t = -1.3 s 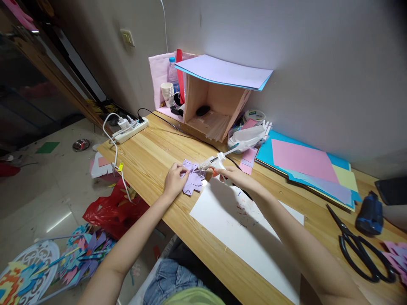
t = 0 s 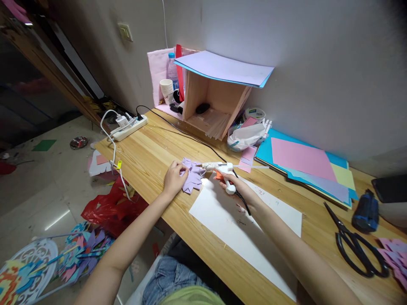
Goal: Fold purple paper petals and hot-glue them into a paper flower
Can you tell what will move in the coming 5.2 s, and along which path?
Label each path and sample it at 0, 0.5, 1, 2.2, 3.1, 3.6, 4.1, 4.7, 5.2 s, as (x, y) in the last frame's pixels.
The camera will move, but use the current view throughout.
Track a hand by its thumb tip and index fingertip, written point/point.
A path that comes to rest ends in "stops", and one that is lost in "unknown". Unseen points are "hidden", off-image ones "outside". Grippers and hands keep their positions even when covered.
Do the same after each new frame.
left hand: (188, 169)/(188, 171) (190, 170)/(190, 171) (193, 168)/(190, 170) (191, 181)/(195, 170) (194, 177)/(192, 177) (193, 176)/(193, 177) (194, 177)/(193, 177) (194, 177)/(193, 176) (193, 173)/(192, 175)
right hand: (222, 173)/(215, 177) (219, 173)/(213, 180) (223, 173)/(216, 177) (227, 173)/(220, 177) (223, 177)/(221, 186) (217, 179)/(219, 187) (218, 177)/(223, 187) (218, 176)/(221, 186) (220, 177)/(215, 184)

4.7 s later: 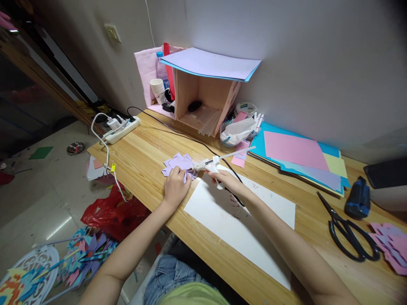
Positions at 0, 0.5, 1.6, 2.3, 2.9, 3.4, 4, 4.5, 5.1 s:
purple paper flower: (179, 167) (180, 167) (181, 169) (181, 168) (181, 168) (182, 169) (180, 169) (142, 169) (235, 190)
white hot glue gun: (211, 165) (213, 166) (213, 167) (215, 167) (216, 167) (218, 163) (216, 141) (180, 144) (181, 143)
left hand: (187, 175)/(187, 175) (186, 172)/(186, 173) (188, 172)/(184, 170) (187, 171)/(187, 171) (188, 170)/(187, 170) (183, 163)/(184, 167) (177, 169)/(175, 168) (136, 171)/(138, 169) (235, 189)/(228, 182)
right hand: (210, 172)/(214, 182) (212, 173)/(208, 181) (213, 173)/(208, 181) (214, 171)/(211, 181) (215, 171)/(211, 178) (218, 166)/(211, 175) (214, 149)/(211, 161) (177, 151)/(179, 149) (270, 188)/(255, 187)

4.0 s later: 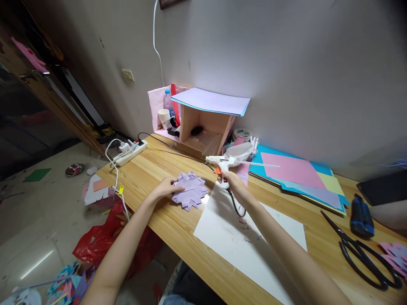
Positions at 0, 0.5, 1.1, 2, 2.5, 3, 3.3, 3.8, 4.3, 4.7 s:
purple paper flower: (189, 190) (155, 191) (245, 211) (276, 223) (280, 228) (281, 232) (279, 224) (280, 229) (279, 232) (277, 231)
white hot glue gun: (222, 164) (187, 165) stops
left hand: (186, 191)/(183, 189) (151, 193)/(151, 191) (245, 209)/(237, 203) (281, 217)/(272, 218) (289, 227)/(279, 223) (290, 229)/(279, 229) (283, 219)/(273, 221) (287, 225)/(276, 225) (286, 231)/(275, 223) (283, 229)/(273, 222)
right hand: (222, 171)/(219, 181) (185, 173)/(186, 170) (278, 207)/(262, 207) (295, 223)/(291, 218) (290, 231)/(292, 221) (291, 233)/(287, 231) (320, 229)/(311, 222) (291, 224)/(300, 215) (295, 225)/(291, 226) (294, 223)/(287, 222)

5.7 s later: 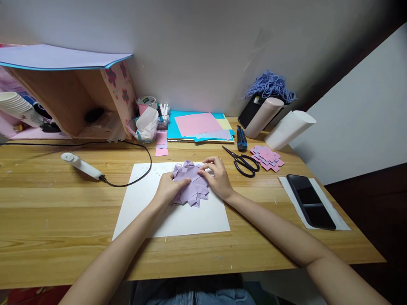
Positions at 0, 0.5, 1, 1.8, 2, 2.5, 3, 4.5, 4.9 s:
purple paper flower: (190, 183) (190, 182) (189, 181) (187, 179) (188, 180) (188, 180) (188, 180) (177, 181) (168, 166)
left hand: (192, 180)/(188, 178) (191, 178)/(187, 177) (191, 177)/(188, 174) (189, 176)/(185, 174) (189, 177)/(186, 175) (190, 177)/(186, 176) (188, 177)/(184, 176) (177, 177)/(175, 174) (165, 161)/(167, 161)
right hand: (201, 170)/(201, 172) (210, 163)/(207, 166) (200, 170)/(205, 168) (200, 168)/(202, 172) (198, 171)/(203, 177) (200, 169)/(205, 174) (201, 168)/(203, 175) (149, 113)/(149, 112) (155, 108)/(157, 121)

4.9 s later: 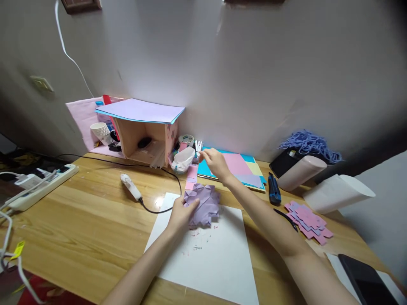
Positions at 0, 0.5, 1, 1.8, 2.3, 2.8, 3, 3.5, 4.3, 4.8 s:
purple paper flower: (201, 205) (113, 232) (109, 234) (115, 229) (115, 229) (113, 230) (112, 230) (112, 230) (115, 228) (117, 223)
white hot glue gun: (131, 186) (131, 186) (129, 190) (135, 196) (125, 210) (122, 213) (117, 212) (115, 213) (124, 212) (145, 197)
left hand: (200, 200)/(199, 198) (106, 250)/(119, 236) (122, 258)/(123, 230) (107, 234)/(107, 236) (97, 228)/(102, 228) (98, 228)/(102, 229) (99, 229)/(102, 230) (100, 229)/(104, 229) (110, 227)/(109, 229) (106, 226)/(103, 222)
right hand: (200, 153)/(199, 162) (181, 190)/(178, 187) (130, 200)/(134, 193) (135, 209)/(137, 207) (128, 222)/(134, 225) (126, 224)/(131, 228) (123, 225)/(129, 229) (123, 224)/(128, 227) (128, 224)/(134, 226) (147, 204)/(144, 211)

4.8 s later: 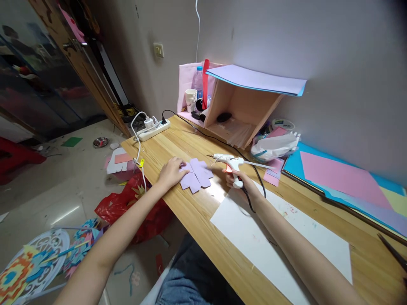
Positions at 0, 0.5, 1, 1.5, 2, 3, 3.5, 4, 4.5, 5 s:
purple paper flower: (195, 174) (196, 165) (196, 164) (196, 164) (201, 176) (201, 176) (202, 176) (202, 176) (205, 176) (206, 176)
white hot glue gun: (231, 164) (234, 163) (233, 163) (233, 164) (225, 169) (220, 170) (223, 170) (230, 167) (239, 163) (239, 164)
left hand: (188, 171)/(186, 167) (188, 172)/(186, 174) (190, 167)/(189, 169) (191, 167)/(188, 170) (192, 175)/(193, 176) (194, 177)/(196, 178) (195, 178)/(199, 174) (202, 185)/(200, 179) (208, 190)/(202, 184) (201, 174)/(198, 174)
right hand: (232, 170)/(224, 175) (235, 169)/(226, 171) (233, 172)/(225, 174) (233, 172)/(225, 174) (227, 177)/(225, 187) (220, 179)/(224, 188) (223, 177)/(220, 186) unknown

